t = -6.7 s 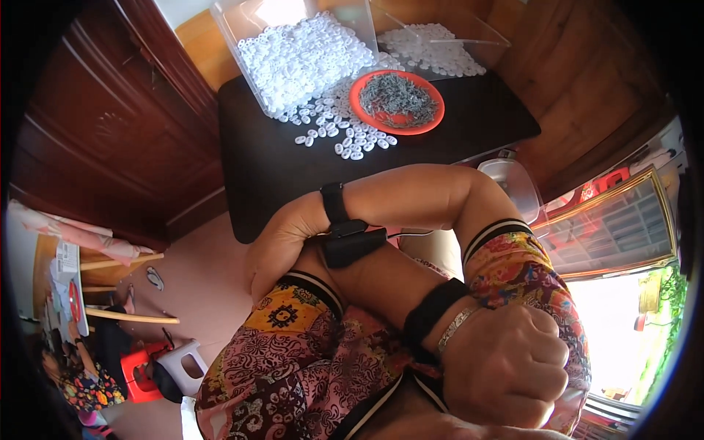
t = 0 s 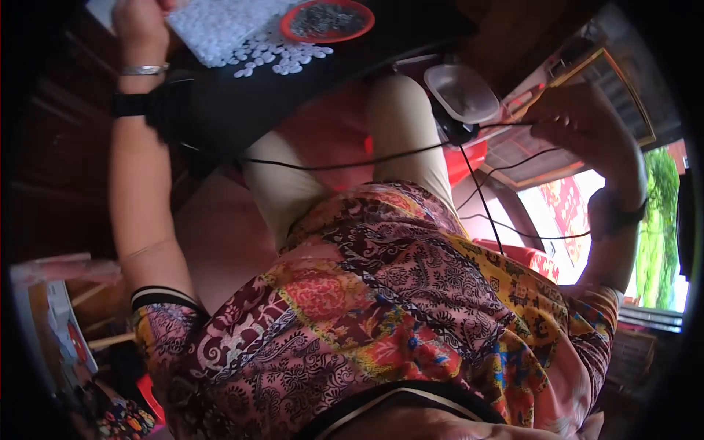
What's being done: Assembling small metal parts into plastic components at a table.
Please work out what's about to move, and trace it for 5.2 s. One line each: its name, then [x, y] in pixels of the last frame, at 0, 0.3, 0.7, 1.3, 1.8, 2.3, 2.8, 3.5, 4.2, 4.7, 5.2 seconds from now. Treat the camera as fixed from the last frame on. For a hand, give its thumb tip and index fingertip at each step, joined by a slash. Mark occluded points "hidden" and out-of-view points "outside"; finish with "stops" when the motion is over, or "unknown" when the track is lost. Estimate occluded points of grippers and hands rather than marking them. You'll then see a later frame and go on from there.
white oval plastic piece: hidden hidden [233, 27] [217, 44] [220, 48] [225, 51] [227, 54] [243, 46] [256, 44] [268, 44] [271, 45]
left hand: outside [192, 21]/[204, 26] [227, 27]/[237, 37] [211, 45]/[221, 51] [219, 48]/[226, 54] [226, 51]/[236, 57] [224, 55]/[234, 60] [240, 48]/[248, 56] [254, 45]/[262, 54] [266, 44]/[274, 54] [268, 45]/[277, 56]
right hand: [541, 135]/[537, 126] [416, 111]/[413, 102] [358, 66]/[349, 56] [314, 47]/[306, 40] [284, 60]/[279, 63] [277, 69]/[275, 66] [274, 44]/[272, 41] [353, 43]/[349, 41] [358, 46]/[354, 47] stops

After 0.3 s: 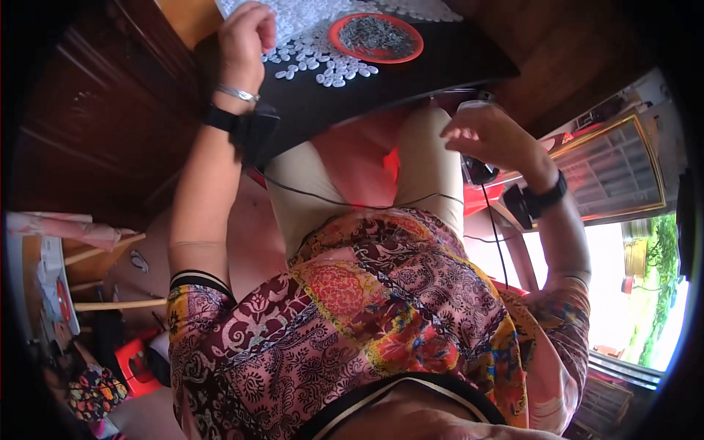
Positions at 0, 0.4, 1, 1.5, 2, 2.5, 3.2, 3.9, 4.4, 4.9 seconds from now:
white oval plastic piece: hidden [297, 24] [278, 37] [279, 41] [284, 45] [285, 49] [303, 46] [315, 47] [327, 49] [330, 51]
left hand: [258, 7]/[268, 15] [292, 22]/[299, 35] [273, 36]/[281, 44] [278, 41]/[284, 49] [285, 46]/[294, 54] [282, 49]/[291, 57] [300, 46]/[306, 56] [314, 47]/[319, 58] [326, 49]/[332, 61] [327, 51]/[334, 63]
right hand: [453, 145]/[451, 136] [407, 90]/[400, 78] [372, 63]/[365, 55] [336, 68]/[330, 69] [328, 75]/[326, 71] [333, 51]/[331, 47] [405, 66]/[401, 64] [409, 70]/[405, 70] stops

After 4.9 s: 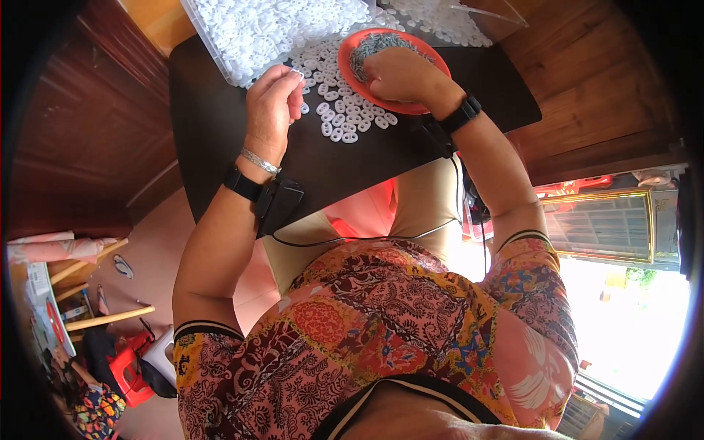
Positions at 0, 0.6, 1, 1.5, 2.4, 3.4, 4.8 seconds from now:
white oval plastic piece: [298, 73] [310, 75] [321, 79] [321, 79] [321, 87] [314, 83] [312, 84]
small metal spring: hidden [327, 70] [320, 74] [320, 76] [321, 81] [315, 81] [313, 81]
left hand: [295, 72]/[303, 85] [307, 75]/[313, 89] [317, 77]/[325, 92] [319, 79]/[323, 94] [318, 86]/[321, 103] stops
right hand: [381, 80]/[381, 78] [335, 70]/[327, 72] [324, 65]/[321, 76] [325, 68]/[324, 78] [326, 72]/[327, 81] [322, 80]/[325, 89] [321, 81]/[325, 83]

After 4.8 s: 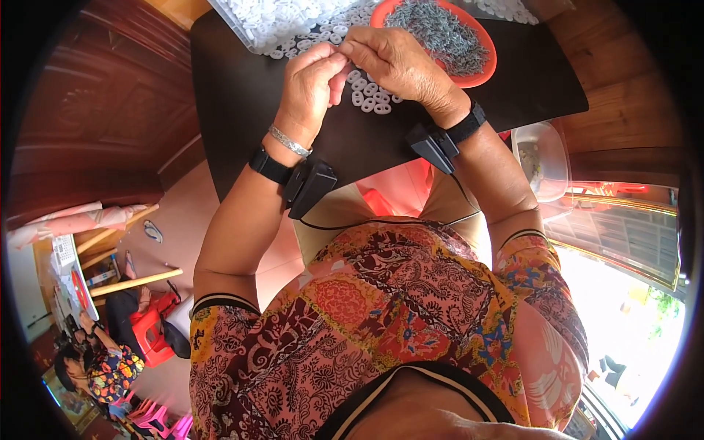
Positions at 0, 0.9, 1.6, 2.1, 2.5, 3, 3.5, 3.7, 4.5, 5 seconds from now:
white oval plastic piece: [336, 51] [301, 37] [294, 49] [286, 48] [307, 54] [301, 54] [299, 57] [301, 55] [304, 46] [305, 47]
small metal spring: [337, 47] hidden [296, 46] [288, 43] [300, 44] [294, 45] hidden hidden hidden hidden
white oval plastic cover: hidden [331, 73] [309, 47] [309, 52] [309, 33] [303, 42] [300, 47] [303, 45] [307, 37] [304, 37]
left hand: [341, 53]/[346, 72] [296, 37]/[307, 45] [283, 50]/[301, 59] [272, 50]/[292, 57] [297, 53]/[312, 60] [297, 53]/[310, 60] [290, 57]/[306, 59] [287, 50]/[304, 54] [295, 45]/[311, 50] [299, 46]/[308, 61]
right hand: [345, 47]/[351, 49] [337, 75]/[340, 65] [315, 34]/[313, 37] [313, 41]/[312, 46] [323, 29]/[317, 26] [317, 42]/[312, 34] [307, 67]/[307, 46] [311, 64]/[308, 43] [312, 52]/[307, 28] [319, 35]/[305, 28]

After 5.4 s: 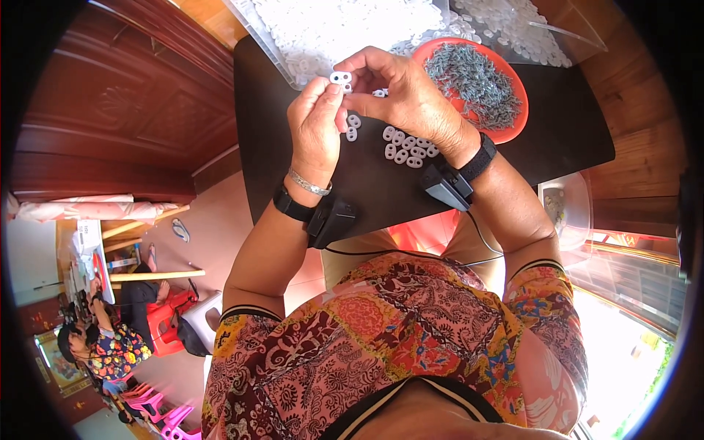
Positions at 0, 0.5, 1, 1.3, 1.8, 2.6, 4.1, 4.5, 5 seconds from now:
left hand: [336, 83]/[345, 98] [343, 79]/[343, 82] [346, 89]/[337, 72] [336, 90]/[332, 78] [329, 94]/[333, 86] [357, 69]/[348, 63] [362, 80]/[356, 81] [359, 78]/[361, 88] [366, 78]/[367, 84]
right hand: [349, 95]/[342, 76] [351, 93]/[341, 71] [356, 90]/[337, 68] [352, 96]/[334, 78] [347, 97]/[333, 88] outside [365, 74]/[363, 71] [392, 59]/[388, 50] [457, 82]/[452, 79]

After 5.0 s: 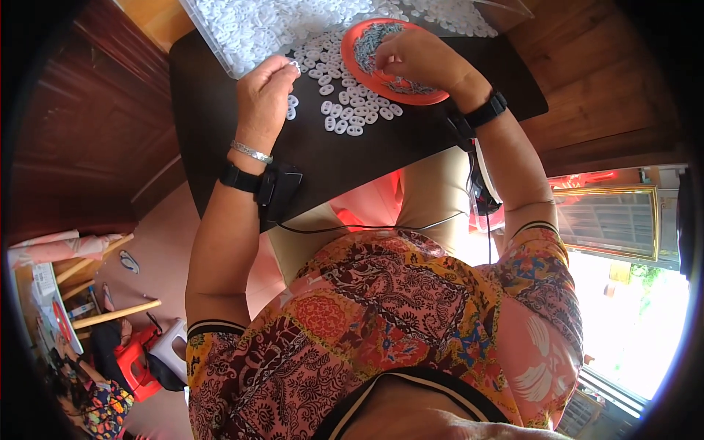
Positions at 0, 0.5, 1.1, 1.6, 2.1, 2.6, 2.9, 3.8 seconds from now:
small metal spring: hidden hidden [383, 43] [297, 48] [301, 69] [298, 67] [296, 66] [294, 73]
left hand: [294, 69]/[296, 75] [282, 64]/[291, 72] [285, 63]/[295, 73] [280, 60]/[292, 71] [293, 70]/[305, 84] [290, 74]/[299, 89] stops
right hand: [388, 65]/[383, 62] [397, 71]/[387, 69] [391, 44]/[387, 38] [299, 48]/[309, 67] [303, 70]/[321, 86] unknown

